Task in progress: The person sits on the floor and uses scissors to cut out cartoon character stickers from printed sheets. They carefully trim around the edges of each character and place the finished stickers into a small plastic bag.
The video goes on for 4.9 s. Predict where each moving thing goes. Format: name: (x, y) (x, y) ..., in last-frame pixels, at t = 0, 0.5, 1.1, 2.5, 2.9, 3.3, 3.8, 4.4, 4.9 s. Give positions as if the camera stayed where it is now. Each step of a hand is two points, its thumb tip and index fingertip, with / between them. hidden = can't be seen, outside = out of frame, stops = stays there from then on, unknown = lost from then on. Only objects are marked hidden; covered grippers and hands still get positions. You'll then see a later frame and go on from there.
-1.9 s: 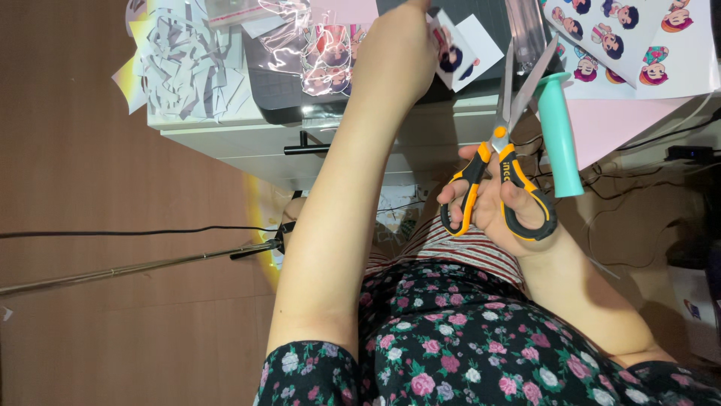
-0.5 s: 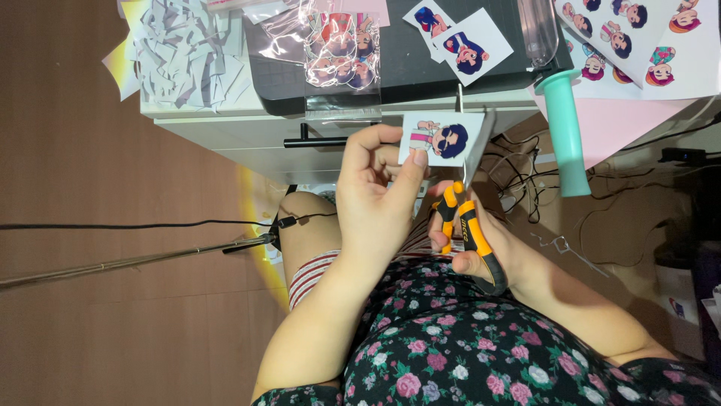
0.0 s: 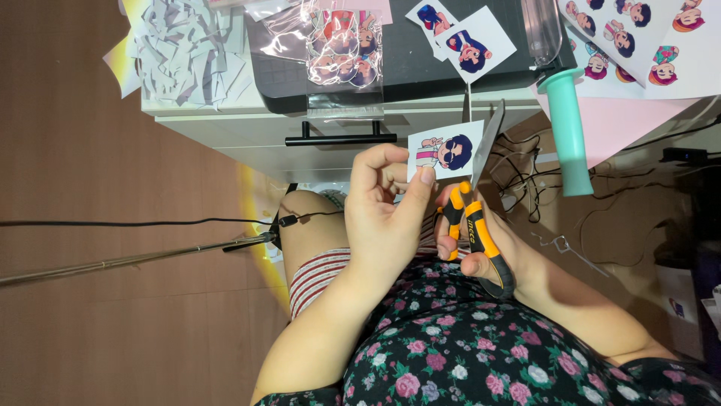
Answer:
sticker of character in sunglasses: (444, 152) (450, 159) (448, 159) (433, 157) (424, 157) (420, 159) (433, 173) (429, 172) (432, 168)
left hand: (427, 171)/(405, 152) (432, 176)/(413, 157) (431, 176)/(410, 155) (419, 173)/(395, 144) (407, 168)/(392, 142) (403, 167)/(393, 139) (414, 178)/(417, 151) (405, 169)/(403, 136) (422, 170)/(401, 123)
right hand: (462, 272)/(437, 201) (472, 281)/(441, 195) (479, 280)/(443, 207) (459, 262)/(446, 211) (454, 260)/(444, 216) (453, 261)/(441, 219) (467, 283)/(437, 215) (466, 288)/(441, 226) (469, 284)/(432, 214)

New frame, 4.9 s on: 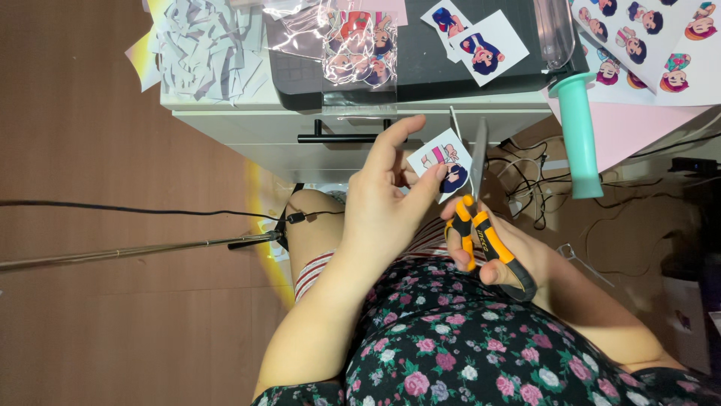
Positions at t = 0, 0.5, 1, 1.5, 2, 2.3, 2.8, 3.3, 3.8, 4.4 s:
sticker of character in sunglasses: (444, 166) (447, 167) (443, 163) (451, 165) (462, 164) (463, 166) (460, 159) (459, 157) (460, 156) (465, 168)
left hand: (434, 168)/(415, 121) (439, 172)/(421, 131) (434, 168)/(413, 127) (442, 190)/(416, 116) (433, 170)/(406, 114) (437, 165)/(425, 128) (450, 179)/(435, 131) (442, 171)/(432, 130) (441, 170)/(430, 129) (443, 172)/(449, 148)
right hand: (478, 283)/(442, 215) (472, 281)/(442, 217) (467, 283)/(446, 222) (474, 280)/(443, 203) (482, 293)/(439, 220) (488, 296)/(440, 219) (498, 284)/(445, 219) (488, 286)/(449, 224) (487, 283)/(449, 225) (499, 298)/(448, 231)

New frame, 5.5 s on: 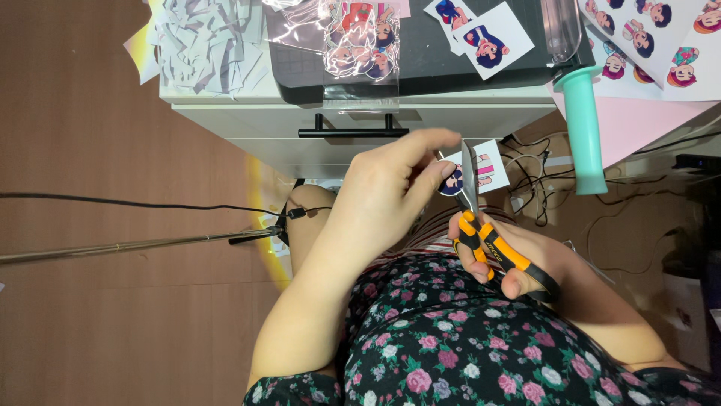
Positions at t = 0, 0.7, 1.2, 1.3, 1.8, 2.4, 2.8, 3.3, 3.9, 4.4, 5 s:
orange and black scissors: (473, 219) (486, 204) (487, 203) (487, 204) (479, 215) (485, 210) (493, 207) (493, 206) (493, 205) (484, 211) (481, 216)
sticker of character in sunglasses: (467, 171) (472, 161) (471, 161) (470, 162) (462, 168) (472, 173) (482, 175) (497, 178) (495, 177) (466, 182) (459, 190)
left hand: (446, 161)/(457, 134) (454, 179)/(439, 115) (456, 180)/(441, 117) (453, 179)/(438, 117) (448, 154)/(436, 97) (460, 164)/(463, 127) (453, 176)/(458, 153) (471, 197)/(453, 146) (470, 198)/(451, 135) (435, 169)/(433, 138) (441, 162)/(433, 119)
right hand: (508, 301)/(444, 233) (523, 288)/(453, 220) (515, 286)/(458, 217) (512, 288)/(457, 218) (503, 295)/(451, 224) (515, 285)/(455, 226) (524, 287)/(452, 217) (515, 275)/(458, 216) (505, 271)/(459, 222) (502, 281)/(456, 210) (504, 297)/(449, 226)

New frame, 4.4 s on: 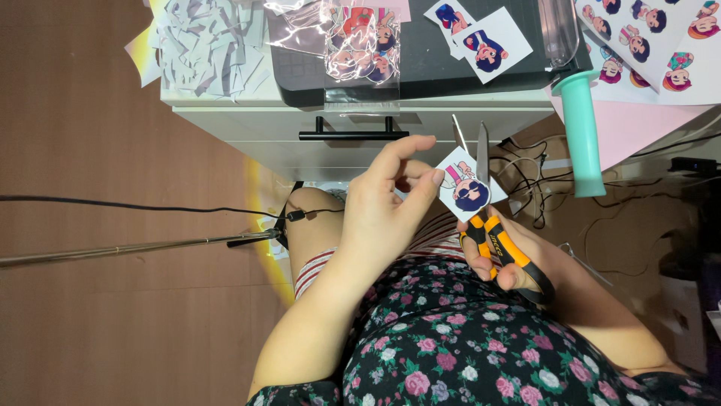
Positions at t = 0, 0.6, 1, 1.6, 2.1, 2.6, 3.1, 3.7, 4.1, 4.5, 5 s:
sticker of character in sunglasses: (465, 185) (459, 193) (463, 191) (464, 187) (451, 185) (460, 195) (470, 191) (454, 187) (444, 180) (447, 174) (451, 181)
left hand: (435, 173)/(433, 141) (441, 166)/(433, 123) (443, 166)/(435, 123) (439, 177)/(431, 129) (434, 166)/(423, 116) (442, 176)/(435, 117) (450, 197)/(441, 130) (436, 181)/(423, 118) (428, 165)/(414, 106) (443, 177)/(423, 109) (448, 184)/(430, 104)
right hand: (501, 283)/(455, 213) (504, 300)/(449, 229) (506, 296)/(451, 231) (503, 283)/(455, 221) (495, 289)/(454, 230) (505, 293)/(454, 225) (501, 279)/(455, 214) (495, 288)/(458, 231) (490, 291)/(457, 234) (509, 285)/(454, 232) (506, 287)/(457, 236)

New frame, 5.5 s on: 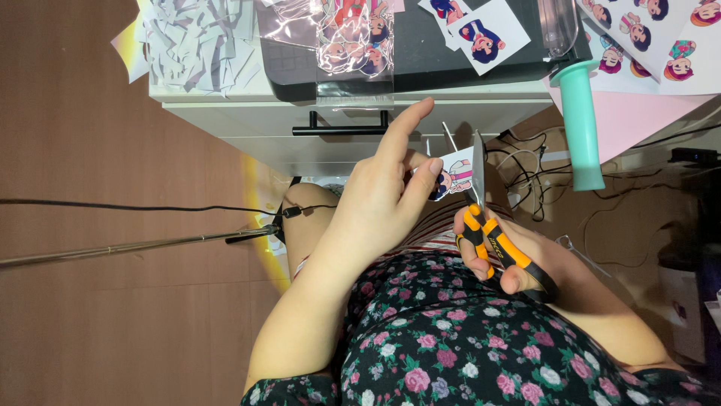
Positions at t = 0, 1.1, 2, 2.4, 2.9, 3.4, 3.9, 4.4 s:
orange and black scissors: (480, 214) (491, 199) (476, 208) stops
sticker of character in sunglasses: (452, 176) (473, 178) (444, 168) (446, 168) (440, 164) (446, 183) (448, 177) (445, 168)
left hand: (434, 165)/(428, 103) (453, 192)/(443, 122) (424, 159)/(407, 90) (425, 160)/(410, 91) (437, 162)/(377, 93) (449, 189)/(411, 112) (443, 193)/(404, 112) (434, 181)/(398, 106)
right hand: (510, 286)/(457, 236) (509, 267)/(464, 222) (482, 267)/(457, 235) (478, 266)/(457, 231) (475, 266)/(457, 232) (489, 277)/(447, 223) (488, 271)/(453, 222) (484, 266)/(456, 229)

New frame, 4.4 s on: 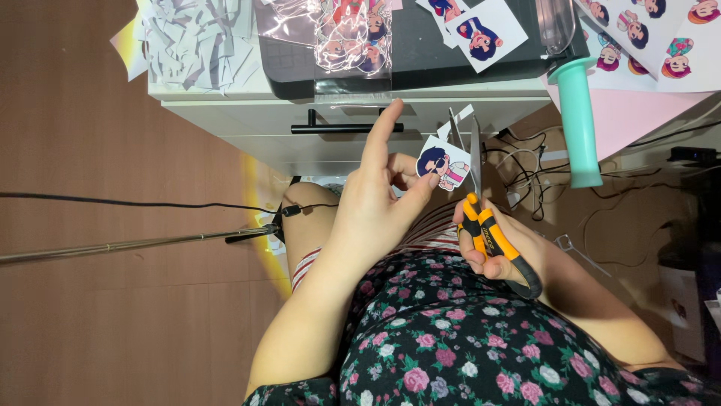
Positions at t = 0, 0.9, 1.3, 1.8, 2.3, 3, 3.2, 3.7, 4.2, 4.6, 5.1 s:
sticker of character in sunglasses: (444, 166) (448, 164) (450, 163) (446, 165) (449, 161) (456, 165) (456, 164) (460, 164) (464, 173) stops
left hand: (433, 179)/(396, 104) (439, 164)/(404, 90) (445, 170)/(407, 95) (445, 185)/(408, 107) (435, 170)/(400, 97) (445, 173)/(412, 96) (444, 172)/(412, 97) (438, 165)/(407, 90) (443, 173)/(424, 95) (445, 180)/(426, 100) (455, 173)/(423, 96)
right hand: (483, 264)/(455, 227) (493, 281)/(442, 228) (499, 281)/(451, 233) (495, 274)/(453, 231) (491, 280)/(455, 238) (491, 279)/(449, 233) (490, 278)/(452, 233) (483, 277)/(455, 238) (494, 286)/(453, 237) (502, 283)/(456, 240) (514, 280)/(458, 236)

